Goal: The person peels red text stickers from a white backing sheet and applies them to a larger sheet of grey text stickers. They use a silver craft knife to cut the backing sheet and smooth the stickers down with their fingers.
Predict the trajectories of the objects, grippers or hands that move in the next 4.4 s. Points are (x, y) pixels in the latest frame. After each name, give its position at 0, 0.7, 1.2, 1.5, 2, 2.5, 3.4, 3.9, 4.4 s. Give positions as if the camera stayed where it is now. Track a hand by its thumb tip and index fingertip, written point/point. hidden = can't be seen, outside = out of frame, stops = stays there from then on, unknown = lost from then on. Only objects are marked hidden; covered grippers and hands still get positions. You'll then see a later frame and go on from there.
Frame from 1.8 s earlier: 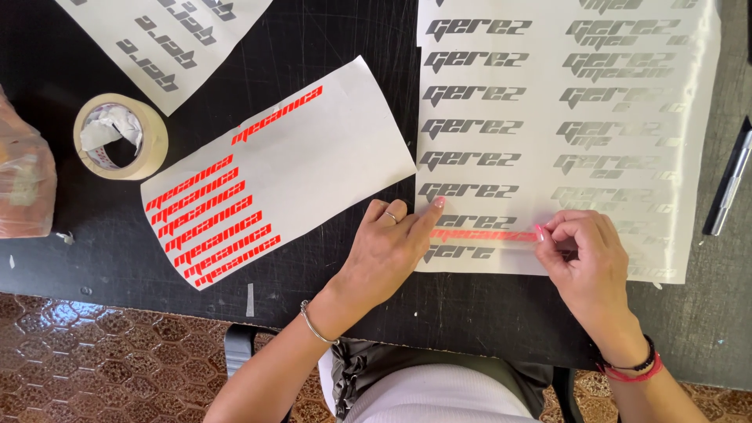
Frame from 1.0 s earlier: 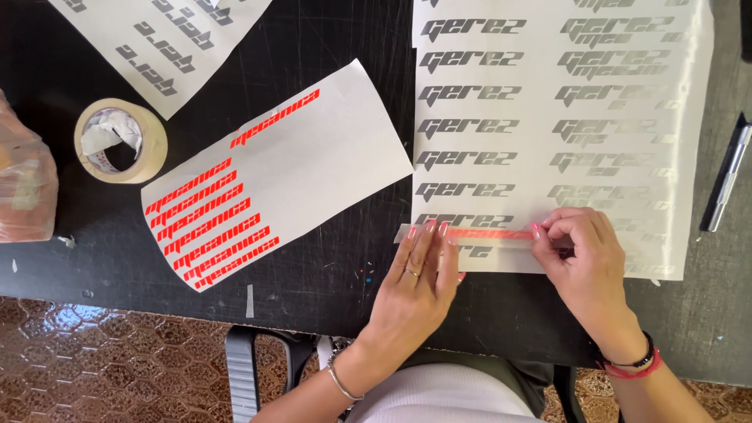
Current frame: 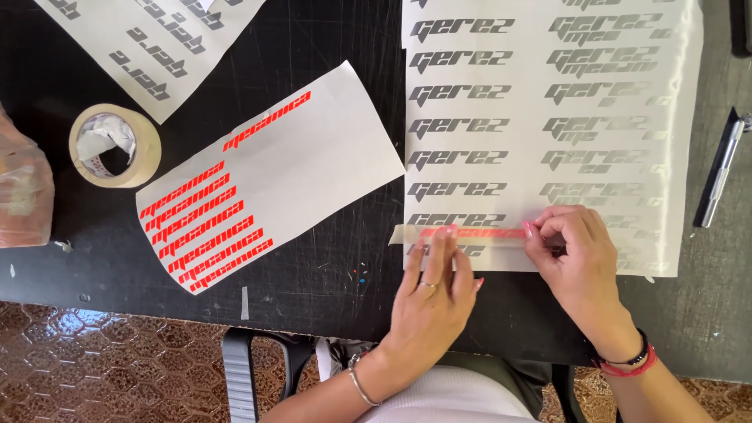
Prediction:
strip of translucent masking tape: (466, 236) (465, 235) (464, 235) (466, 235) (461, 235) (450, 235) (441, 233) (445, 232) (448, 232)
left hand: (483, 277)/(460, 255) (496, 283)/(494, 247) (495, 278)/(493, 246) (427, 252)/(435, 244) (408, 234)/(406, 214) (407, 237)/(403, 246) (419, 266)/(421, 248) (411, 256)/(408, 236) (421, 268)/(423, 228)
right hand: (534, 230)/(549, 239) (533, 228)/(548, 236) (532, 230)/(544, 235) (528, 231)/(539, 220) (523, 264)/(517, 228) (486, 254)/(479, 240) (430, 235)/(448, 247) (435, 238)/(454, 251) (450, 246)/(464, 251)

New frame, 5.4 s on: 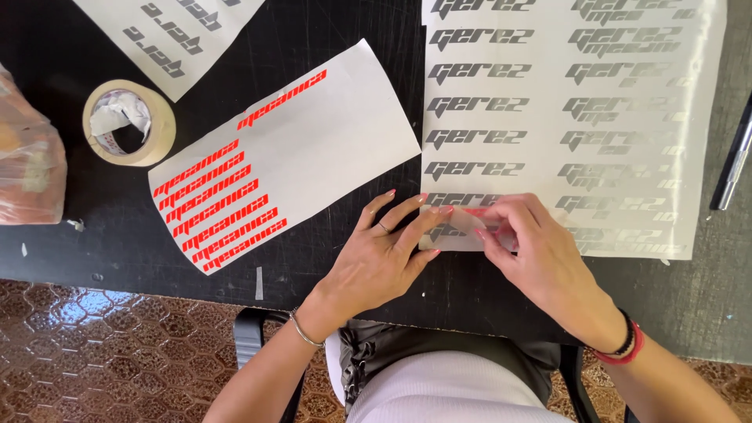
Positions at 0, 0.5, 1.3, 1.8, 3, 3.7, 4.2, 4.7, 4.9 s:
strip of translucent masking tape: (470, 217) (473, 215) (471, 214) (471, 215) (479, 217) (482, 216) (486, 217) stops
left hand: (442, 248)/(444, 208) (453, 261)/(456, 214) (449, 253)/(448, 209) (445, 245)/(444, 211) (451, 250)/(457, 211) (458, 254)/(460, 211) (451, 229)/(458, 212) (468, 240)/(480, 208) (464, 237)/(471, 204)
right hand: (479, 233)/(487, 222) (480, 229)/(469, 225) (467, 218)/(491, 210) (476, 221)/(497, 212) (479, 240)/(475, 232) (491, 243)/(484, 230) (507, 240)/(494, 224) (510, 239)/(497, 223) (512, 236)/(496, 222)

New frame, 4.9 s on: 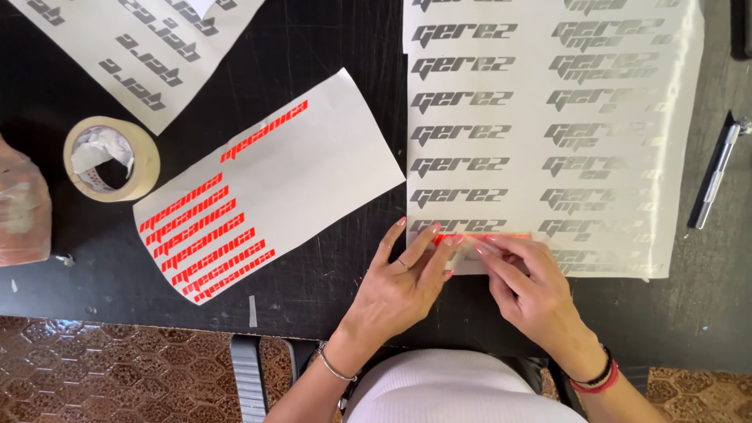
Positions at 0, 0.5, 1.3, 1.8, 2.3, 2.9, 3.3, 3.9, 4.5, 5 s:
strip of translucent masking tape: (475, 242) (470, 240) (483, 243) (487, 243) (486, 243) (493, 245) (495, 244) (484, 241) (486, 241) (493, 241)
left hand: (450, 264)/(455, 236) (448, 260)/(451, 236) (447, 259)/(452, 239) (432, 257)/(448, 236) (465, 261)/(470, 236) (465, 266)/(471, 237) (462, 264)/(470, 236) (455, 257)/(462, 234) (467, 261)/(472, 235) (469, 263)/(468, 236)
right hand: (497, 260)/(481, 249) (476, 245)/(478, 240) (498, 250)/(508, 257) (503, 252)/(509, 257) (494, 249)/(504, 253) (511, 254)/(516, 257) (514, 254)/(521, 252) (502, 255)/(487, 237) (488, 253)/(484, 245) (516, 255)/(500, 240)

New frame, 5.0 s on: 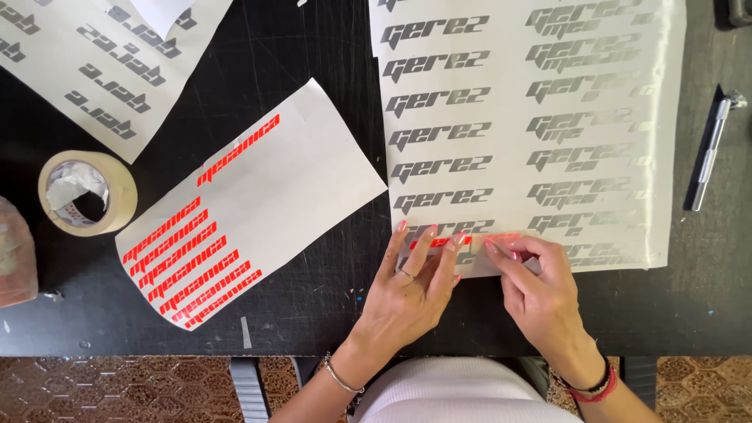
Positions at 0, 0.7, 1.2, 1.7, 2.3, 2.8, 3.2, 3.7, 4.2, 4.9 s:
strip of translucent masking tape: (484, 243) (491, 246) (494, 247) (499, 247) (498, 246) (505, 250) (503, 250) (517, 249) (522, 247) (525, 250)
left hand: (460, 268)/(455, 243) (470, 268)/(473, 240) (467, 267)/(467, 241) (454, 253)/(483, 241) (475, 262)/(480, 240) (476, 265)/(483, 240) (488, 275)/(488, 242) (479, 269)/(485, 241) (478, 262)/(493, 242) (493, 275)/(498, 238)
right hand: (509, 256)/(490, 242) (512, 261)/(498, 247) (538, 261)/(514, 250) (547, 257)/(521, 249) (532, 256)/(513, 249) (554, 254)/(530, 253) (552, 256)/(522, 250) (557, 250)/(544, 253) (572, 252)/(553, 251) (581, 252)/(555, 251)

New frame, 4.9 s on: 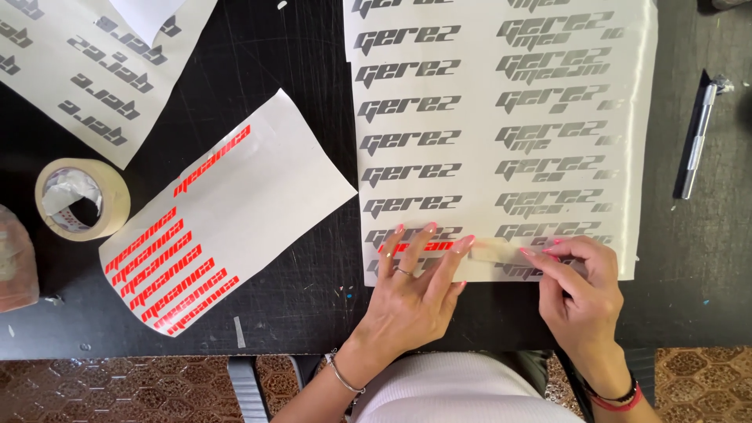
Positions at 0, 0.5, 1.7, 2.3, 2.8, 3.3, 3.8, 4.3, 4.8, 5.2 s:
strip of translucent masking tape: (501, 251) (503, 251) (508, 252) (521, 251) (631, 270) (472, 271) (401, 291) (279, 264) (215, 177) (244, 197)
left hand: (462, 278)/(464, 242) (468, 278)/(469, 244) (474, 282)/(467, 245) (475, 285)/(467, 246) (436, 301)/(422, 252) (444, 356)/(438, 275) (360, 305)/(367, 282) (235, 288)/(236, 272) (197, 223)/(183, 193) (217, 217)/(211, 195)
right hand: (556, 254)/(529, 253) (556, 253)/(533, 252) (558, 252)/(536, 255) (584, 254)/(557, 253) (670, 275)/(673, 280) (503, 306)/(490, 308) (401, 285)/(414, 220) (324, 228)/(296, 210) (248, 150)/(239, 139) (224, 177)/(235, 140)

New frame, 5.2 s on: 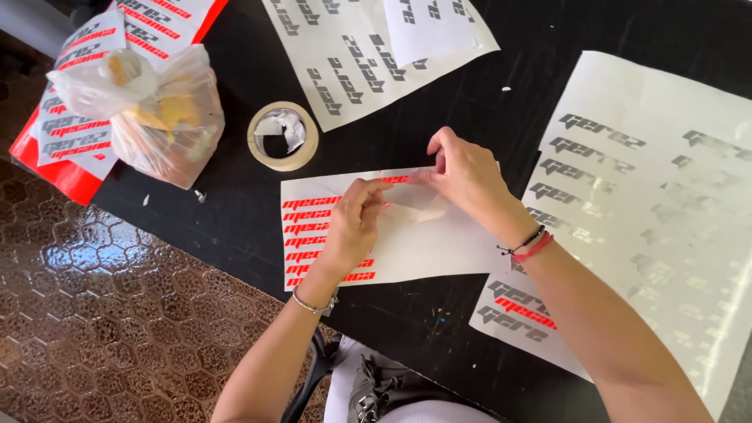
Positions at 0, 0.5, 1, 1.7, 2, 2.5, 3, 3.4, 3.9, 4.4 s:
strip of translucent masking tape: (411, 200) (414, 209) (410, 207) (412, 203) (389, 204) (406, 204) (400, 263) (452, 237) (443, 241) (442, 209)
left hand: (375, 203)/(390, 185) (375, 202)/(387, 187) (378, 203)/(388, 190) (379, 202)/(392, 191) (385, 203)/(392, 192) (389, 198)/(390, 195) (407, 234)/(393, 234) (439, 238)/(398, 240) (419, 238)/(393, 239) (395, 224)/(389, 215)
right hand: (409, 178)/(433, 157) (426, 172)/(442, 143) (412, 153)/(441, 144) (440, 131)/(447, 142) (380, 208)/(382, 187) (433, 210)/(426, 208) (433, 265)/(441, 259) (440, 252)/(440, 221) (469, 238)/(463, 249) (490, 196)/(484, 191)

